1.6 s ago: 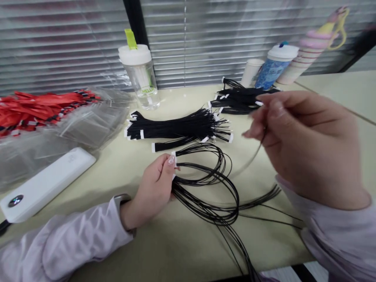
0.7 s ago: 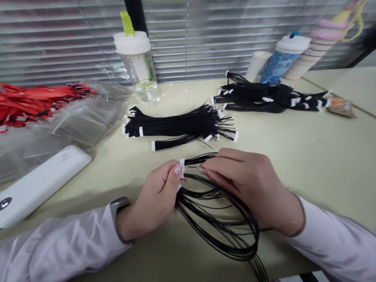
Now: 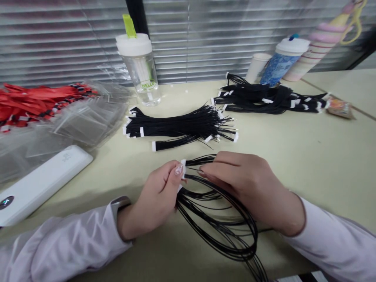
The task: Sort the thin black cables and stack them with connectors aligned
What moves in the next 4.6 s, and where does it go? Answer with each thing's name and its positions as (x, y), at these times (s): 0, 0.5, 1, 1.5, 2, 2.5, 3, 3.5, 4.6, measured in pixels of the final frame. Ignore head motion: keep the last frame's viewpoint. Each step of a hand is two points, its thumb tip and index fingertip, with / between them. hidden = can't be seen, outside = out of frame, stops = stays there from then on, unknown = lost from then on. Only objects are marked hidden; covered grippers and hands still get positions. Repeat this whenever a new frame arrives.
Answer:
looped black cable bundle with white connectors: (213, 207) (210, 197) (206, 190) (212, 192) (213, 193) (216, 198) (213, 198) (213, 198) (209, 188)
left hand: (182, 166)/(178, 184) (177, 160)/(175, 177) (172, 154)/(175, 171) (179, 162)/(177, 178) (182, 161)/(180, 178) (183, 164)/(181, 180) (184, 165)/(181, 182) (184, 166)/(180, 183) (175, 154)/(177, 171)
right hand: (209, 176)/(204, 179) (206, 178)/(213, 167) (225, 194)/(248, 206) (192, 193)/(198, 203) (303, 120)/(278, 93) (248, 147)/(260, 87) (214, 168)/(215, 175) (213, 165)/(219, 177) (218, 192)/(241, 207)

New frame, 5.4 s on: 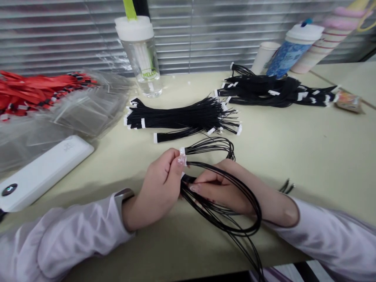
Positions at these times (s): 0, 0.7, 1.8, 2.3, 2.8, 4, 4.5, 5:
looped black cable bundle with white connectors: (216, 192) (216, 189) (220, 185) (215, 181) (212, 175) (217, 192) (217, 197) (219, 198)
left hand: (182, 156)/(178, 172) (184, 154)/(180, 171) (185, 152)/(182, 169) (183, 149)/(181, 166) (178, 145)/(178, 164) (186, 156)/(183, 174) (188, 158)/(184, 177) (191, 161)/(185, 178)
right hand: (194, 187)/(212, 204) (218, 176)/(221, 186) unknown

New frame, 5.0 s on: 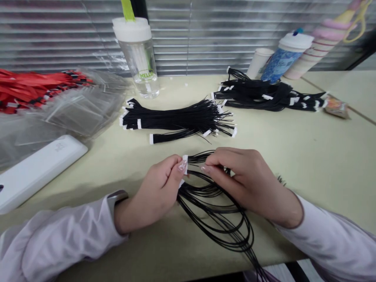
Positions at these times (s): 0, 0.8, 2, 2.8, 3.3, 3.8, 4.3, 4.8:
looped black cable bundle with white connectors: (213, 200) (211, 184) (201, 156) (202, 187) (203, 187) (203, 182) (197, 175) (200, 180)
left hand: (186, 163)/(180, 180) (178, 150)/(177, 166) (169, 136)/(172, 149) (170, 154)/(167, 170) (172, 155)/(168, 172) (173, 154)/(168, 170) (165, 145)/(166, 162) (162, 150)/(163, 167)
right hand: (208, 171)/(206, 175) (205, 183)/(214, 197) (222, 136)/(227, 140) (190, 152)/(194, 162) (189, 151)/(196, 162) (191, 157)/(193, 150) (201, 173)/(224, 180) (197, 187)/(210, 198)

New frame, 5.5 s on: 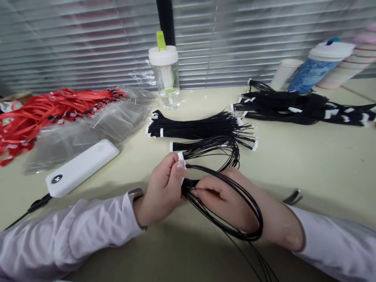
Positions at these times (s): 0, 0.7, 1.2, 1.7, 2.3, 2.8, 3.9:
looped black cable bundle with white connectors: (217, 192) (213, 173) (219, 198) (219, 204) (220, 205) (216, 188) (216, 181)
left hand: (181, 160)/(181, 174) (183, 149)/(186, 163) (189, 159)/(186, 176) (190, 162)/(187, 178) (193, 164)/(188, 180) (186, 152)/(188, 166) (185, 153)/(187, 168)
right hand: (199, 190)/(210, 203) (264, 136)/(263, 140) (218, 157)/(211, 158) (212, 163)/(204, 160) (211, 168)/(209, 170) (220, 166)/(239, 163) (197, 184)/(207, 197)

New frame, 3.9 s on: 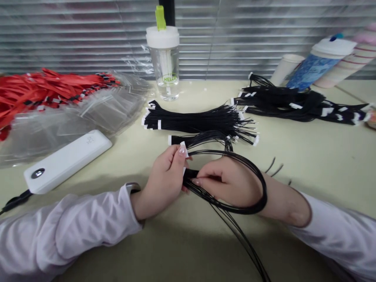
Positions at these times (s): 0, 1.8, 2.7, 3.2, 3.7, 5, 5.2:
looped black cable bundle with white connectors: (219, 176) (226, 186) (226, 197) (225, 186) (217, 178) (224, 183) (230, 192)
left hand: (186, 146)/(188, 163) (192, 152)/(190, 168) (195, 162)/(188, 178) (192, 154)/(190, 170) (186, 148)/(185, 166) (189, 148)/(187, 167) (191, 156)/(189, 173)
right hand: (199, 180)/(208, 193) (264, 125)/(254, 85) (216, 162)/(220, 173) (227, 159)/(226, 144) (223, 186)/(245, 198) unknown

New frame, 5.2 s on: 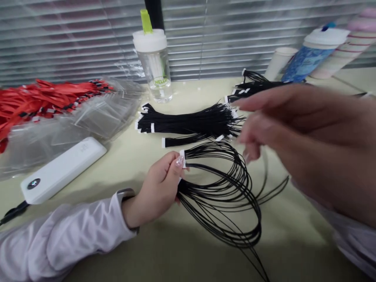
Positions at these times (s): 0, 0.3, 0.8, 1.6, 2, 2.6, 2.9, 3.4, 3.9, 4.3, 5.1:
looped black cable bundle with white connectors: (219, 194) (217, 198) (217, 200) (217, 200) (218, 200) (216, 206) (218, 204) (212, 188) (212, 189) (217, 187) (219, 206)
left hand: (182, 159)/(181, 176) (183, 156)/(180, 174) (184, 159)/(180, 177) (184, 158)/(182, 176) (185, 159)/(181, 177) (190, 163)/(184, 180) (188, 160)/(183, 176) (182, 153)/(181, 170) (183, 153)/(183, 170) (184, 155)/(182, 172) (189, 167)/(183, 183)
right hand: (256, 122)/(237, 103) (216, 159)/(215, 167) (215, 164)/(219, 174) (218, 167)/(220, 176) (217, 166)/(212, 172) (212, 171)/(216, 180) (209, 169)/(215, 162) (203, 193)/(213, 205) (213, 192)/(221, 201) (285, 130)/(274, 118) (222, 172)/(224, 184)

